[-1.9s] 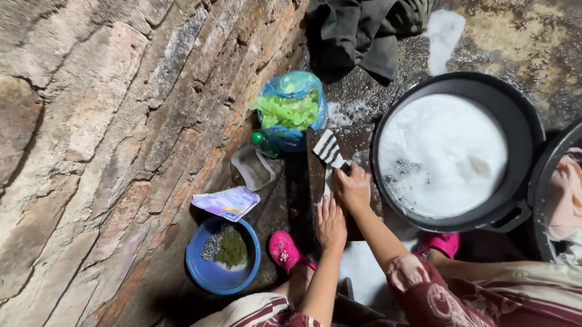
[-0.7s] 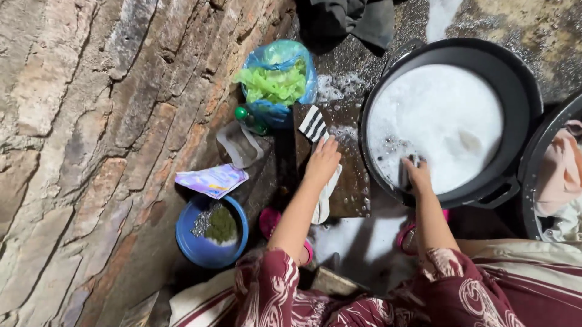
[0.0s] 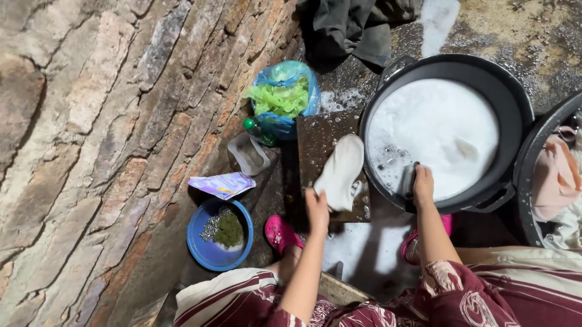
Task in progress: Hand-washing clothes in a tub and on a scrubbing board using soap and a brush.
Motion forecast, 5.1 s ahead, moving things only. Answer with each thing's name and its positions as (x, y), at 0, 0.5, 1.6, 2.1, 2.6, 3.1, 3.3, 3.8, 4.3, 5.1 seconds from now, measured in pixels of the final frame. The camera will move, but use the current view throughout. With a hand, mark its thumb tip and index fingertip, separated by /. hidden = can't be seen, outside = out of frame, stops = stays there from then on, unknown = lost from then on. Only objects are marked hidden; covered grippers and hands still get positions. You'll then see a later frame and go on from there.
white sock with black stripes: (340, 173) (344, 187) (350, 175) (347, 183) (348, 181) (349, 185) (335, 184) stops
dark scrubbing brush: (410, 180) (342, 162) (335, 176) (352, 140) (349, 140) (372, 183) (361, 190) (341, 169) (334, 153) (329, 147)
left hand: (323, 191)/(320, 192) (339, 204)/(339, 192) (337, 205)/(336, 201) (339, 211)/(338, 207) (340, 202)/(338, 200) (337, 165)/(334, 164) (339, 170)/(338, 166) (343, 203)/(341, 195) (337, 204)/(335, 192) (336, 205)/(335, 195)
right hand: (415, 164)/(414, 167) (336, 179)/(329, 165) (336, 186)/(325, 177) (350, 152)/(343, 138) (350, 139)/(348, 131) (385, 169)/(373, 172) (372, 174)/(364, 174) (330, 177)/(331, 167) (326, 167)/(324, 157) (321, 159)/(318, 149)

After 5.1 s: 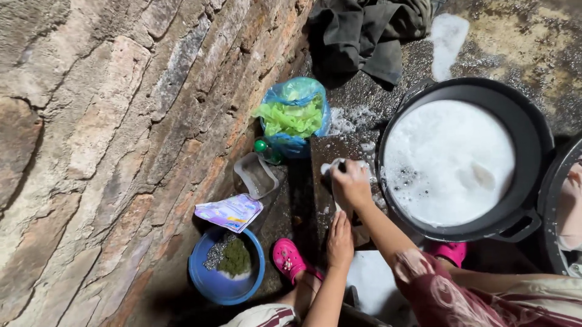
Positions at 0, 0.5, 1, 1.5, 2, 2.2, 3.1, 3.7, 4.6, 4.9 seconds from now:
white sock with black stripes: (343, 203) (342, 196) (346, 200) (350, 210) (349, 211) (350, 195) (346, 186) (347, 197) (349, 202) (367, 220)
dark scrubbing brush: (343, 169) (340, 163) (344, 156) (355, 184) (351, 174) (351, 160) (360, 206) (356, 184) (353, 158) (366, 163)
left hand: (348, 228)/(347, 218) (347, 228)/(347, 220) (349, 221)/(346, 215) (344, 204)/(343, 198) (351, 217)/(346, 205) (354, 219)/(348, 212) (358, 240)/(358, 229) (357, 241)/(361, 230) (361, 229)/(362, 227) (366, 216)/(371, 211)
right hand: (334, 181)/(332, 171) (335, 172)/(338, 162) (342, 152)/(345, 145) (348, 189)/(348, 182) (341, 188)/(339, 174) (344, 166)/(345, 157) (349, 220)/(348, 212) (347, 197)/(342, 184) (351, 187)/(348, 182) (380, 234)/(382, 228)

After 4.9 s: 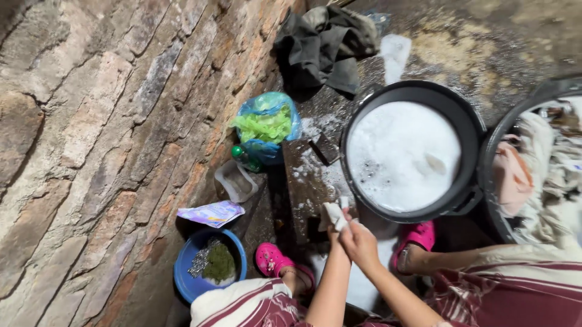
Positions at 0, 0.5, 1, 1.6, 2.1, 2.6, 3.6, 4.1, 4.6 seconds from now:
white sock with black stripes: (336, 216) (346, 212) (358, 203) (358, 197) (357, 201) (358, 211) (359, 207) (363, 211) (354, 205)
left hand: (337, 215)/(341, 210) (356, 202)/(365, 203) (354, 194)/(366, 191) (359, 200)/(367, 195) (348, 195)/(362, 195) (355, 201)/(363, 202) (351, 197)/(371, 195) (359, 199)/(369, 201) (361, 195)/(369, 190)
right hand: (345, 225)/(348, 220) (360, 203)/(370, 210) (368, 210)/(368, 221) (378, 192)/(374, 202) (361, 209)/(359, 214) (374, 192)/(368, 206) (365, 199)/(361, 209) (373, 194)/(369, 203) (367, 201)/(365, 207)

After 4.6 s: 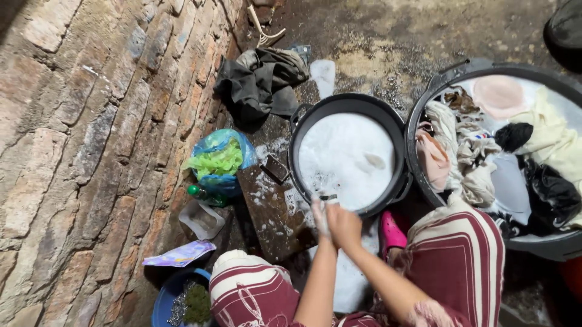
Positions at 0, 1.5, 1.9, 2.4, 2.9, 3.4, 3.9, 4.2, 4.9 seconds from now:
white sock with black stripes: (324, 205) (337, 211) (326, 216) (330, 207) (325, 213) (341, 207) (330, 216) (340, 203) (335, 205)
left hand: (327, 194)/(336, 188) (328, 197)/(332, 195) (325, 194)/(330, 198) (321, 206)/(330, 194) (322, 199)/(333, 194) (327, 200)/(341, 190) (317, 197)/(331, 192) (329, 198)/(330, 197) (330, 200)/(343, 199)
right hand: (332, 198)/(334, 204) (340, 184)/(341, 198) (334, 198)/(335, 205) (331, 193)/(333, 201) (331, 199)/(335, 207) (342, 183)/(343, 195) (322, 217)/(325, 227) (351, 186)/(345, 193) (325, 205)/(335, 209)

